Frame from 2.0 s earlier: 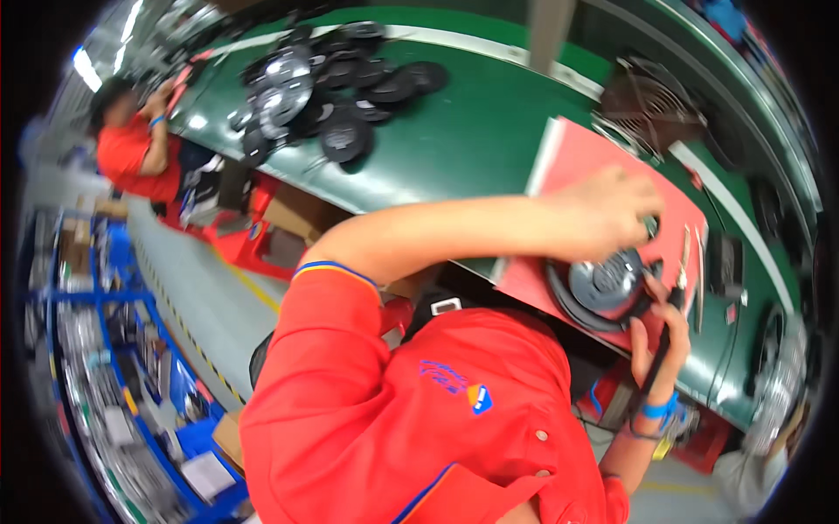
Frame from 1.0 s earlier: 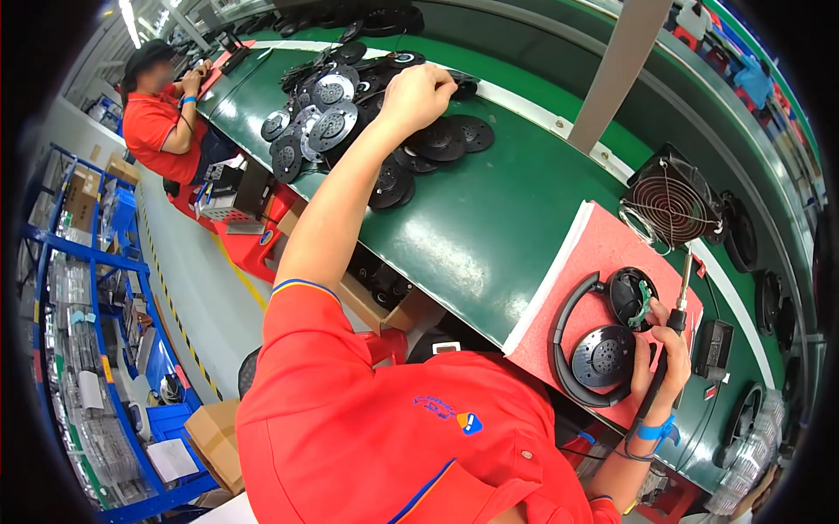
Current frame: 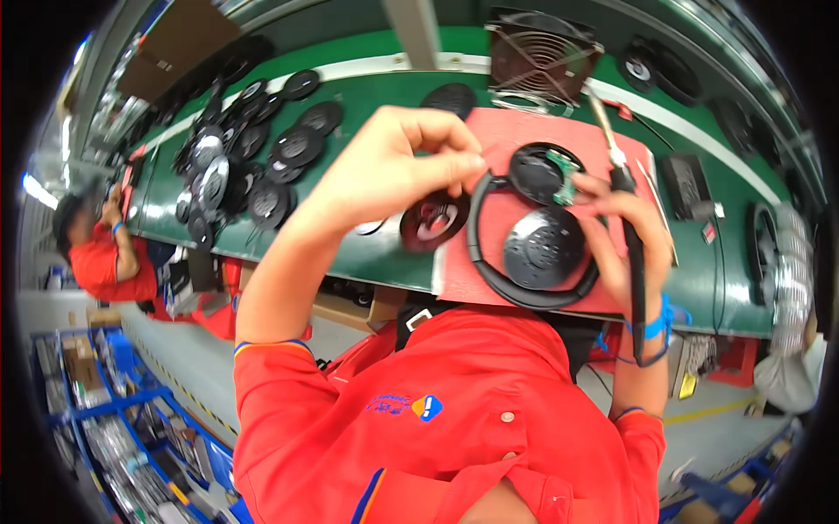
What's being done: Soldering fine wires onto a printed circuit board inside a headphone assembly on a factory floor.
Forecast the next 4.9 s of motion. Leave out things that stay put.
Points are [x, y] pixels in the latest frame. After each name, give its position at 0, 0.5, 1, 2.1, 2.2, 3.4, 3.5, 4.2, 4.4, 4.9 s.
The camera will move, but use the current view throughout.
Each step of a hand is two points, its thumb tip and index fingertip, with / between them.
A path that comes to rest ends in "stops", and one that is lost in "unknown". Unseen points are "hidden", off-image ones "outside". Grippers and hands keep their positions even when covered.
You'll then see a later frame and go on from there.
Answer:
soldering iron with black handle: [625, 194] [650, 187] [633, 172] [630, 168] [630, 167] [651, 204] stops
round black speaker disc with wires: [434, 219] [538, 251] [521, 240] [522, 238] [524, 237] [519, 236] stops
metal tweezers: [659, 210] [659, 210] [659, 210] [659, 210] [659, 210] [616, 213] stops
left hand: [477, 166]/[475, 167] [593, 201]/[590, 203] [576, 178]/[576, 179] [572, 177]/[571, 180] [573, 178]/[573, 181] [566, 173]/[568, 183] [566, 173]/[567, 182] [565, 179]/[569, 184] stops
right hand: [588, 221]/[599, 204] [603, 202]/[626, 180] [585, 191]/[608, 169] [585, 181]/[607, 157] [584, 184]/[605, 158] [614, 219]/[630, 213] stops

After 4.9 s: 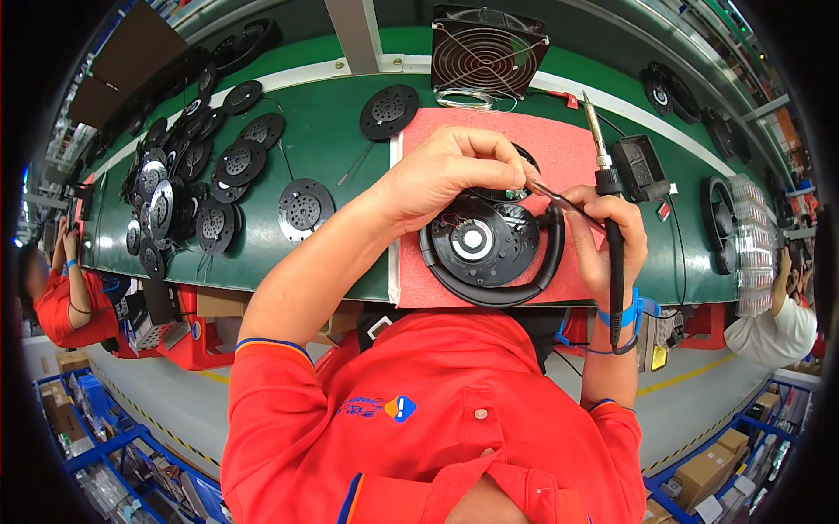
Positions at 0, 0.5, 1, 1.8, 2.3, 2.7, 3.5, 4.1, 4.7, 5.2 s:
soldering iron with black handle: [610, 195] [589, 190] [622, 191] [579, 162] [612, 176] [597, 208] [573, 212] stops
metal tweezers: [572, 206] [544, 185] [606, 164] [580, 185] stops
left hand: [518, 178]/[520, 184] [513, 171]/[516, 174] [515, 152]/[514, 157] [516, 172]/[515, 172] [504, 167]/[502, 161] [501, 172]/[495, 167] stops
right hand: [573, 214]/[590, 204] [543, 199]/[564, 194] [600, 186]/[607, 176] [532, 178]/[554, 154] [589, 187]/[590, 172] [618, 225]/[593, 206] [589, 207]/[571, 218] stops

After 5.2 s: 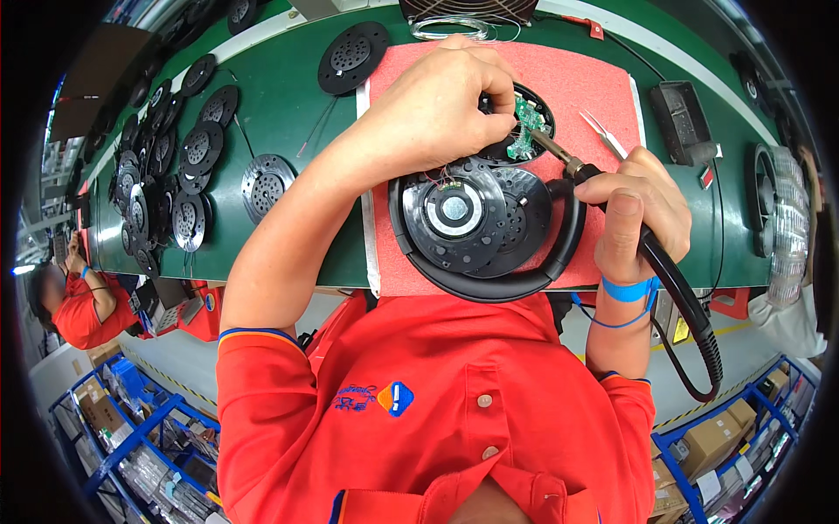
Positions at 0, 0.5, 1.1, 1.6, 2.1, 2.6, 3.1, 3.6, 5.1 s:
soldering iron with black handle: [599, 189] [605, 191] [614, 192] [617, 192] [607, 197] [601, 193] [609, 195] [604, 196] [694, 156]
left hand: [502, 121]/[496, 111] [502, 120]/[495, 110] [513, 117]/[507, 110] [513, 121]/[511, 111] [511, 121]/[506, 112] [510, 122]/[508, 111] [508, 120]/[508, 111] [509, 128]/[513, 119] [462, 108]/[478, 102]
right hand: [618, 186]/[593, 189] [630, 194]/[599, 193] [647, 194]/[608, 196] [651, 197]/[611, 190] [615, 191]/[603, 201] [601, 182]/[593, 196] [619, 184]/[603, 196] [617, 191]/[595, 198] [680, 165]/[686, 158]

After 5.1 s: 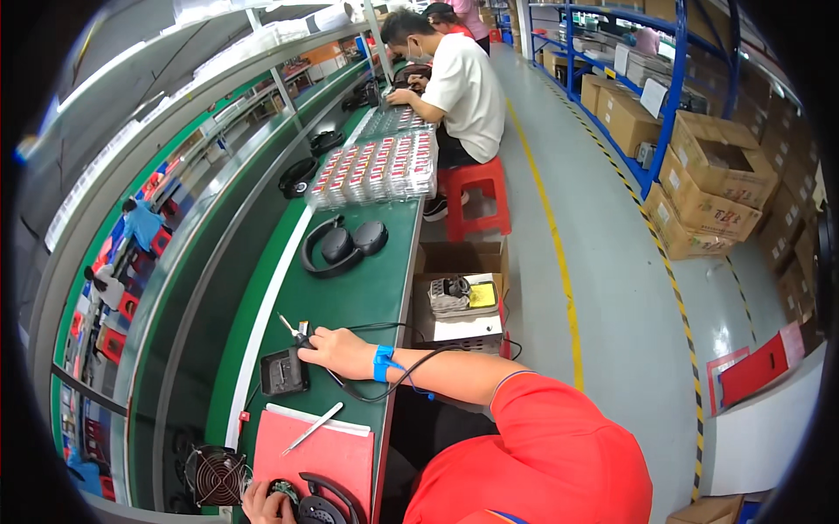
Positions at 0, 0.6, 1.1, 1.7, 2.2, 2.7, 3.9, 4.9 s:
soldering iron with black handle: [309, 347] [319, 341] [277, 447] [262, 455] [262, 462] [260, 444] hidden [286, 472]
small silver battery with wires: [303, 327] [295, 335] [288, 413] [289, 508] [288, 512] hidden hidden [286, 499]
left hand: [285, 500]/[281, 493] [287, 482]/[279, 473] [267, 488]/[266, 482] [272, 495]/[274, 490] [270, 495]/[276, 493] [286, 494]/[284, 493] stops
right hand: [319, 358]/[311, 355] [314, 350]/[307, 348] [280, 466]/[262, 454] [281, 480]/[261, 470] [282, 488]/[264, 477] [274, 454]/[262, 450] unknown

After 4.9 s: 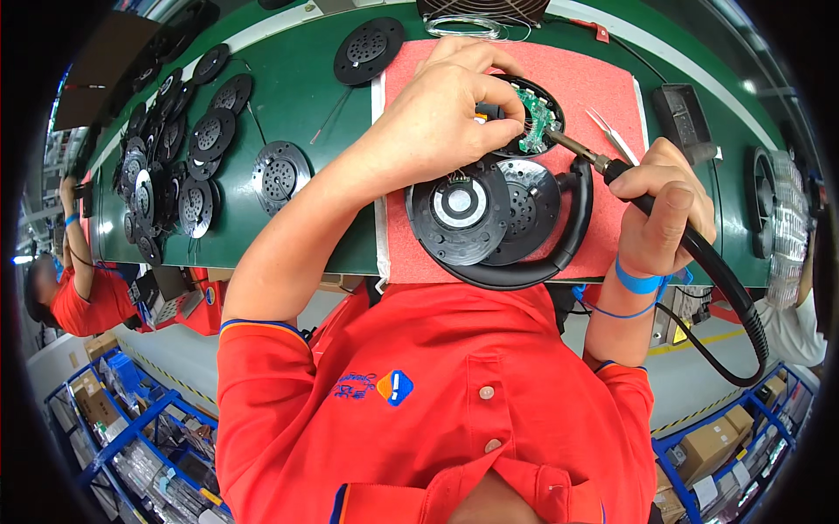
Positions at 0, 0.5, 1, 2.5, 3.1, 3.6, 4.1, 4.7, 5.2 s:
soldering iron with black handle: [631, 183] [617, 184] [610, 185] [776, 157] [741, 97] [636, 160] [668, 169] [613, 151] [585, 136]
black headphones with exposed circuit board: [507, 191] [507, 191] [507, 191] [729, 86] [754, 192] [754, 192] hidden hidden hidden
black headphones with exposed circuit board: hidden hidden hidden hidden hidden [435, 177] [514, 175] [517, 192] [495, 194]
round black speaker disc with wires: [459, 203] [459, 203] [459, 203] [727, 48] hidden hidden hidden hidden hidden
left hand: [510, 126]/[510, 118] [515, 127]/[516, 119] [512, 130]/[515, 121] outside [95, 147]/[78, 139] [387, 129]/[405, 90] [502, 107]/[517, 86] [280, 112]/[256, 119] [286, 114]/[290, 115]
right hand: [672, 181]/[624, 185] [641, 170]/[610, 183] [626, 167]/[602, 183] [747, 150]/[763, 143] [722, 107]/[730, 91] [623, 178]/[624, 154] [631, 175]/[643, 161] [581, 162]/[586, 144] [554, 156]/[556, 139]

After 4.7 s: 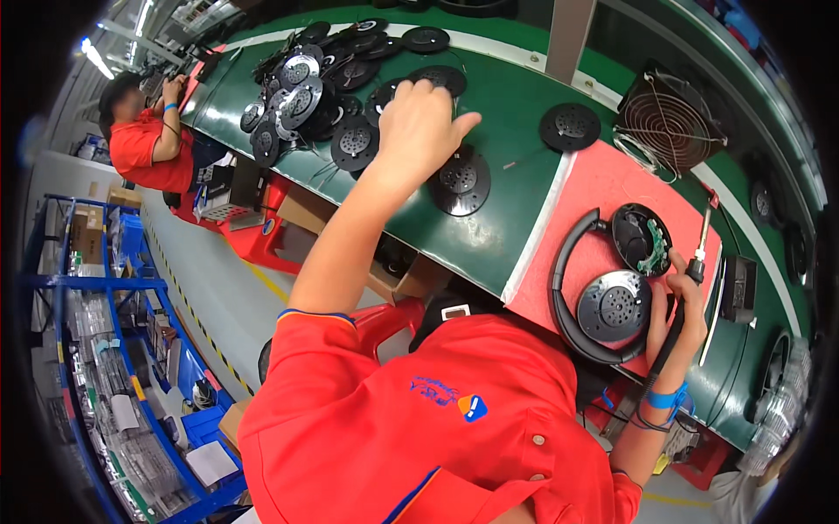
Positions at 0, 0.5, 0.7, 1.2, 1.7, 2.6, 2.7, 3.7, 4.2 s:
soldering iron with black handle: [690, 288] [679, 270] [686, 268] [714, 267] [703, 269] [685, 304] [685, 304] [679, 301] [678, 301]
round black speaker disc with wires: [459, 179] [459, 184] [535, 232] [580, 277] [563, 263] [555, 263] stops
left hand: [476, 123]/[452, 113] [484, 128]/[483, 131] [572, 193]/[581, 183] [656, 258]/[650, 257] [638, 227]/[638, 220] [629, 229]/[628, 222] stops
right hand: [664, 287]/[675, 276] [652, 275]/[662, 264] [652, 273]/[667, 260] [673, 266]/[696, 255] [670, 267]/[684, 255] [703, 304]/[679, 305] [704, 305]/[678, 305] [699, 298]/[673, 303] [689, 291]/[672, 298]

